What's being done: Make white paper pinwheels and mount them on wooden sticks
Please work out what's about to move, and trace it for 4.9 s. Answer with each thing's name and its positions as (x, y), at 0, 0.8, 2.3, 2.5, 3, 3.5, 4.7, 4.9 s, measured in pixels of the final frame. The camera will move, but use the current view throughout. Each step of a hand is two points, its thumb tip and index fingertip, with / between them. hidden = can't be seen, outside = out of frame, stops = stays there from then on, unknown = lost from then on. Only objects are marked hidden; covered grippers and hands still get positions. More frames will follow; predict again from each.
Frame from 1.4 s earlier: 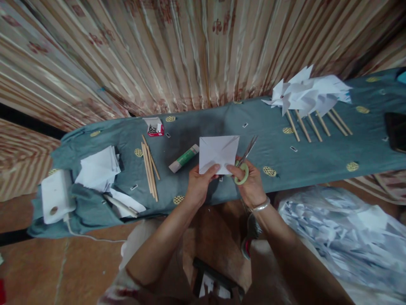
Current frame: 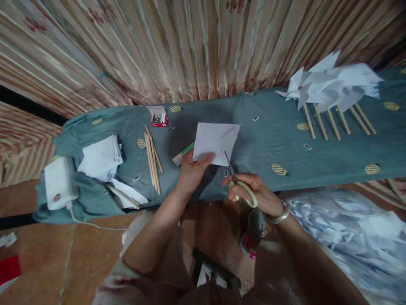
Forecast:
white paper square with diagonal cuts: (215, 142) (215, 143) (219, 146) (219, 145) (218, 144) (217, 144) (233, 161) (232, 163)
green-handled scissors: (235, 180) (234, 179) (235, 178) (235, 177) (234, 177) (235, 181) (275, 157) (275, 157)
left hand: (215, 154)/(211, 153) (215, 155)/(211, 153) (218, 158)/(214, 156) (218, 157)/(214, 155) (217, 157)/(213, 156) (217, 156)/(213, 153) (235, 185)/(237, 170) (234, 188)/(234, 171)
right hand: (229, 189)/(228, 194) (227, 190)/(224, 188) (226, 193)/(226, 187) (225, 192)/(227, 188) (225, 192)/(226, 187) (226, 194)/(228, 190) (241, 160)/(245, 149) (237, 159)/(239, 148)

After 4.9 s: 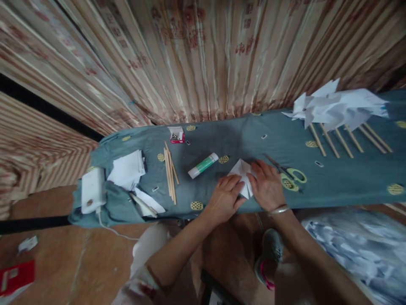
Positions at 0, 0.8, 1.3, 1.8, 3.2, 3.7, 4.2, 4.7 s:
green and white glue stick: (204, 165) (210, 168) (256, 192) (274, 174) (258, 164) (253, 164) (249, 165) (249, 169)
white glue stick cap: (193, 173) (197, 175) (234, 198) (206, 171) stops
left hand: (246, 201)/(245, 185) (206, 178)/(205, 175) (245, 204)/(244, 203) (208, 174)/(209, 166) (252, 208)/(252, 186) stops
right hand: (248, 173)/(249, 163) (244, 179)/(241, 172) (249, 193)/(244, 193) (269, 176)/(270, 174) (247, 169)/(255, 172) (243, 170)/(250, 170) (240, 172)/(247, 171) (240, 177)/(246, 175)

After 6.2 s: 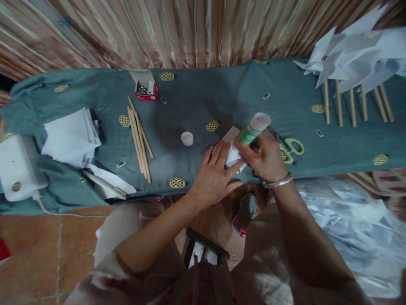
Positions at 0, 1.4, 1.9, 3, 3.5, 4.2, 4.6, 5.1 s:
white paper square with diagonal cuts: (233, 148) (234, 148) (240, 150) (245, 156) (245, 156) (245, 156) (240, 151) (241, 148)
green and white glue stick: (251, 133) (252, 132) (311, 120) (271, 150) (257, 155) (227, 156) (187, 137) (186, 137)
white glue stick cap: (187, 138) (187, 138) (187, 138) (221, 159) (223, 160) (202, 162) (170, 146) (171, 146)
left hand: (240, 184)/(243, 161) (239, 183)/(244, 161) (240, 181)/(244, 157) (227, 170)/(219, 153) (228, 171)/(219, 153) (218, 168)/(213, 153) (182, 147)/(178, 136) (231, 168)/(234, 162)
right hand: (235, 143)/(240, 141) (237, 142)/(242, 141) (298, 120)/(283, 127) (276, 153)/(264, 151) (266, 157)/(254, 156) (229, 159)/(223, 158) (254, 165)/(245, 158) (251, 167)/(241, 157)

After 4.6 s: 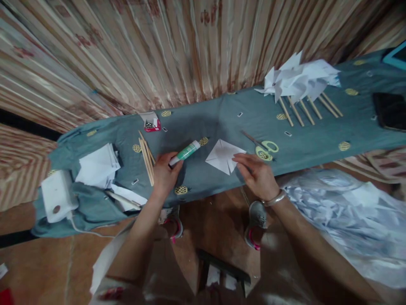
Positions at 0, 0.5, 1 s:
left hand: (182, 161)/(178, 153) (223, 171)/(225, 166) (223, 166)/(223, 165)

